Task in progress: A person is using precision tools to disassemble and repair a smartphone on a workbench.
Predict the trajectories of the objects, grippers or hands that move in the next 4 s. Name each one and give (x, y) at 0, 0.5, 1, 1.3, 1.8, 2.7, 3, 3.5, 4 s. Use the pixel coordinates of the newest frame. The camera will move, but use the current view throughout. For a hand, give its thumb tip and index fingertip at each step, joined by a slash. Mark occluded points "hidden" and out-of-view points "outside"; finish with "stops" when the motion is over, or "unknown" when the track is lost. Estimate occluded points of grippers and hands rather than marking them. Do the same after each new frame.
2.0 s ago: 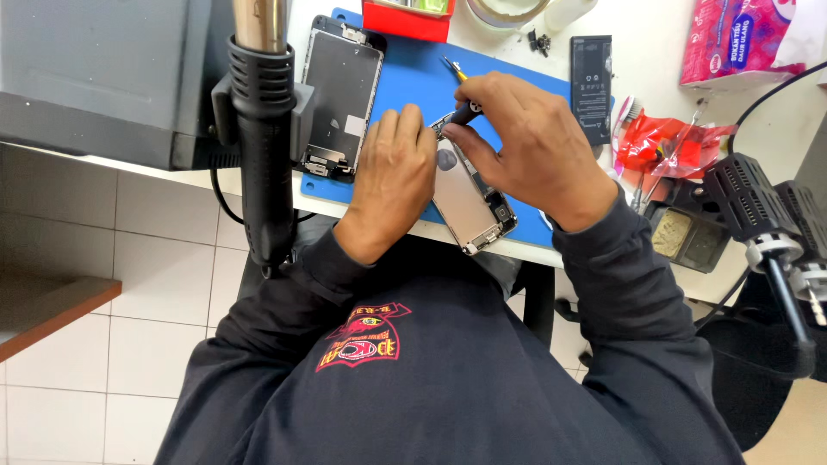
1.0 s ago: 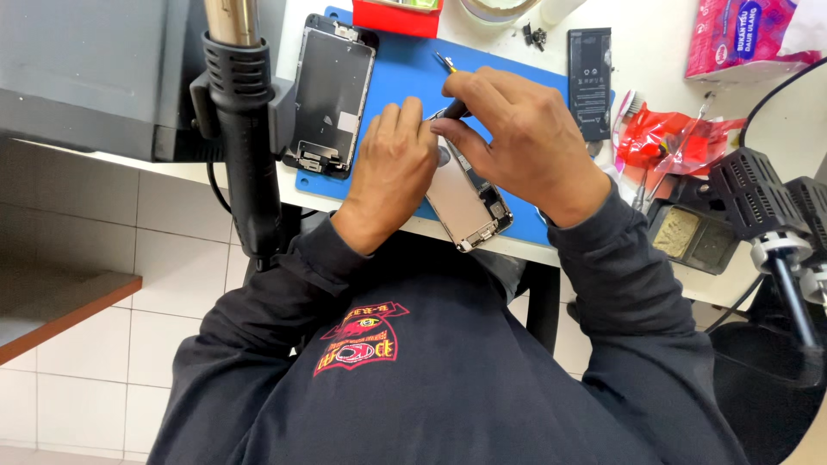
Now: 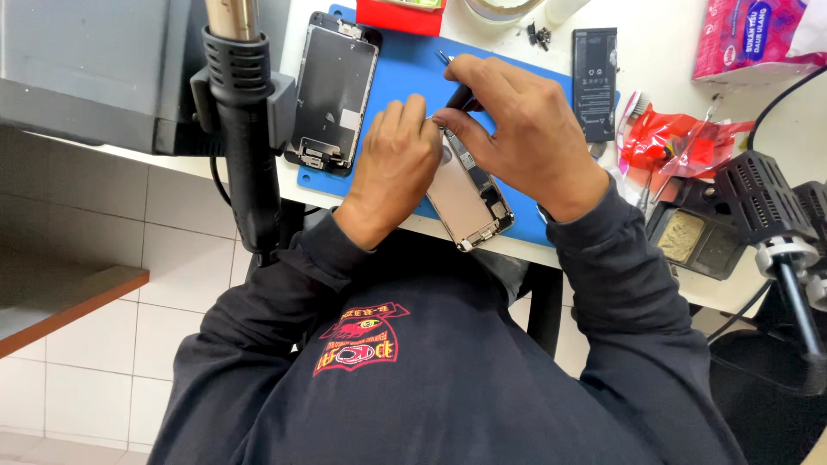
silver and black precision screwdriver: (459, 99) (453, 105) (457, 117) (460, 117) (455, 107) (455, 112) (455, 113) (448, 116) (457, 118)
right hand: (441, 109)/(452, 78) (439, 106)/(444, 92) (444, 119)/(461, 109) (440, 122)/(466, 107) (447, 114)/(456, 95) (443, 121)/(466, 110) (449, 119)/(442, 85) (439, 126)/(416, 88) (455, 126)/(437, 86)

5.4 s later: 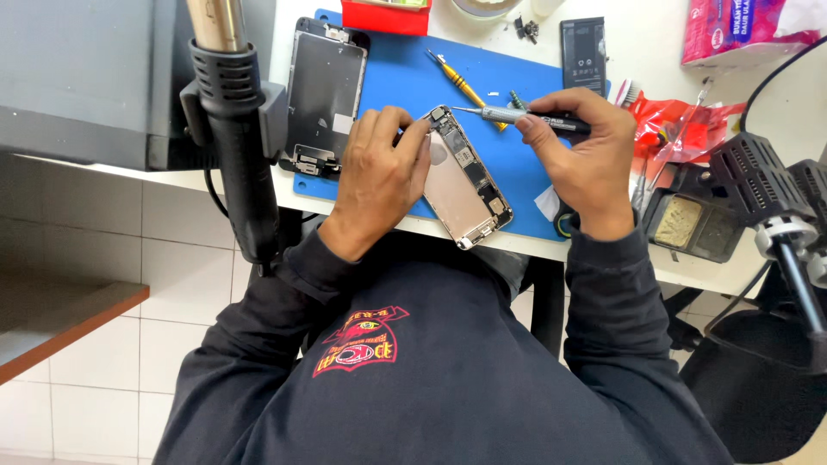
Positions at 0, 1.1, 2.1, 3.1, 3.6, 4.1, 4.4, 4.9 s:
silver and black precision screwdriver: (523, 119) (394, 123) (385, 126) (375, 124) (388, 123) stops
left hand: (425, 137)/(426, 126) (373, 68)/(395, 65) (366, 72)/(388, 67) (357, 76)/(380, 69) (371, 75)/(394, 68) stops
right hand: (517, 116)/(530, 109) (450, 141)/(449, 120) (453, 137)/(444, 119) (439, 153)/(426, 141) (490, 147)/(474, 136) (468, 162)/(455, 140) (450, 166)/(445, 145) (466, 165)/(465, 142)

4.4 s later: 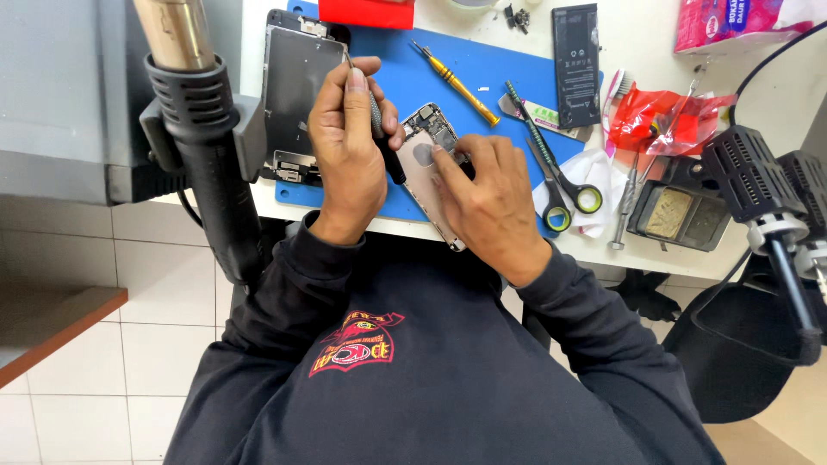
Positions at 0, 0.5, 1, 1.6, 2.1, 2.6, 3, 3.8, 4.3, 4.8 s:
opened smartphone chassis: (439, 177) (441, 176) (445, 162) (461, 162) (474, 164) (477, 165) (478, 162) (469, 160) (471, 152) (475, 156)
silver and black precision screwdriver: (377, 124) (375, 125) (370, 136) (370, 134) (385, 142) (386, 143) (386, 145) (387, 144) (384, 141) (366, 133)
left hand: (356, 78)/(380, 70) (353, 79)/(377, 68) (352, 87)/(376, 78) (350, 83)/(374, 77) (404, 96)/(416, 95) (401, 101)/(415, 99) (404, 103)/(416, 101) (402, 98)/(417, 97) (393, 93)/(410, 89) (371, 89)/(393, 84)
right hand: (441, 169)/(436, 148) (458, 167)/(456, 143) (463, 148)/(462, 128) (481, 147)/(487, 127) (492, 148)/(499, 124) (507, 142)/(494, 114) (502, 125)/(492, 105) (501, 120)/(484, 101) (498, 130)/(484, 98) (474, 143)/(473, 101)

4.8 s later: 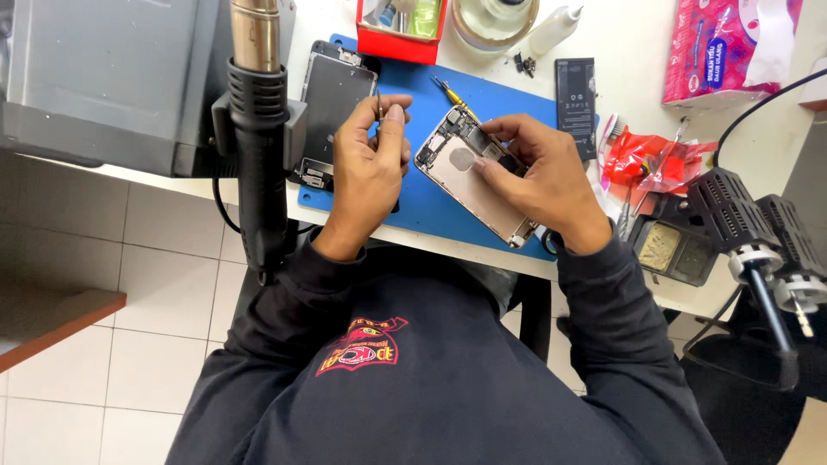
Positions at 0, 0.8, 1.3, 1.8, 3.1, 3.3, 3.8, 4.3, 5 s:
opened smartphone chassis: (482, 176) (460, 191) stops
right hand: (481, 163)/(482, 127) (459, 169)/(454, 152) (433, 182)/(427, 169) (445, 173)/(425, 165) (433, 177)/(422, 165) (437, 176)/(422, 165) (433, 180)/(431, 165) (434, 180)/(424, 172) (431, 172)/(425, 167)

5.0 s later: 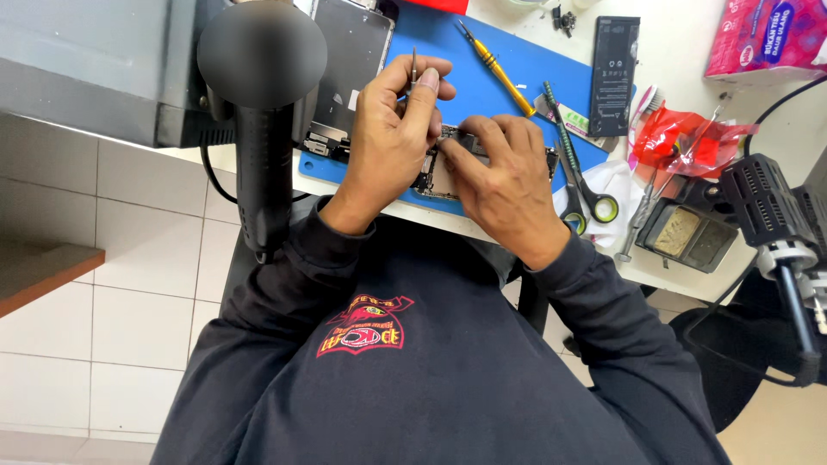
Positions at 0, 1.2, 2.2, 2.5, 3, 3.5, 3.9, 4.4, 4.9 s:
silver and black precision screwdriver: (411, 98) (413, 97) (416, 100) (418, 118) (464, 113) (551, 130) (538, 142) (494, 122) (490, 124)
left hand: (433, 76)/(450, 75) (435, 76)/(452, 75) (438, 78)/(455, 77) (429, 72)/(451, 76) (460, 73)/(499, 58) (440, 137)/(432, 132) (420, 158)/(416, 157) (420, 177)/(422, 168) (421, 170)/(431, 156)
right hand: (453, 148)/(446, 142) (453, 155)/(447, 145) (454, 159)/(444, 138) (468, 159)/(441, 144) (478, 145)/(489, 95) (562, 150)/(560, 126) (554, 163)/(554, 141) (527, 126)/(519, 122) (528, 129)/(516, 125)

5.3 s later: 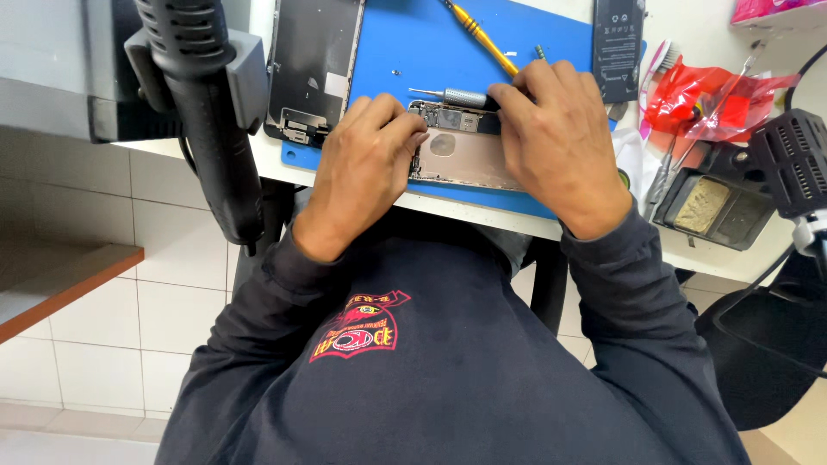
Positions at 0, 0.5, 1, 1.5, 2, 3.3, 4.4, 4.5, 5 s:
left hand: (419, 129)/(418, 131) (424, 126)/(422, 129) (423, 126)/(424, 133) (417, 122)/(408, 132) (415, 122)/(405, 135) (396, 149)/(409, 150) (407, 143)/(414, 140) stops
right hand: (512, 105)/(499, 94) (439, 167)/(429, 163) (449, 174)/(421, 170) (439, 174)/(427, 172) (425, 183)/(418, 156) (429, 164)/(430, 135) (431, 148)/(428, 128) stops

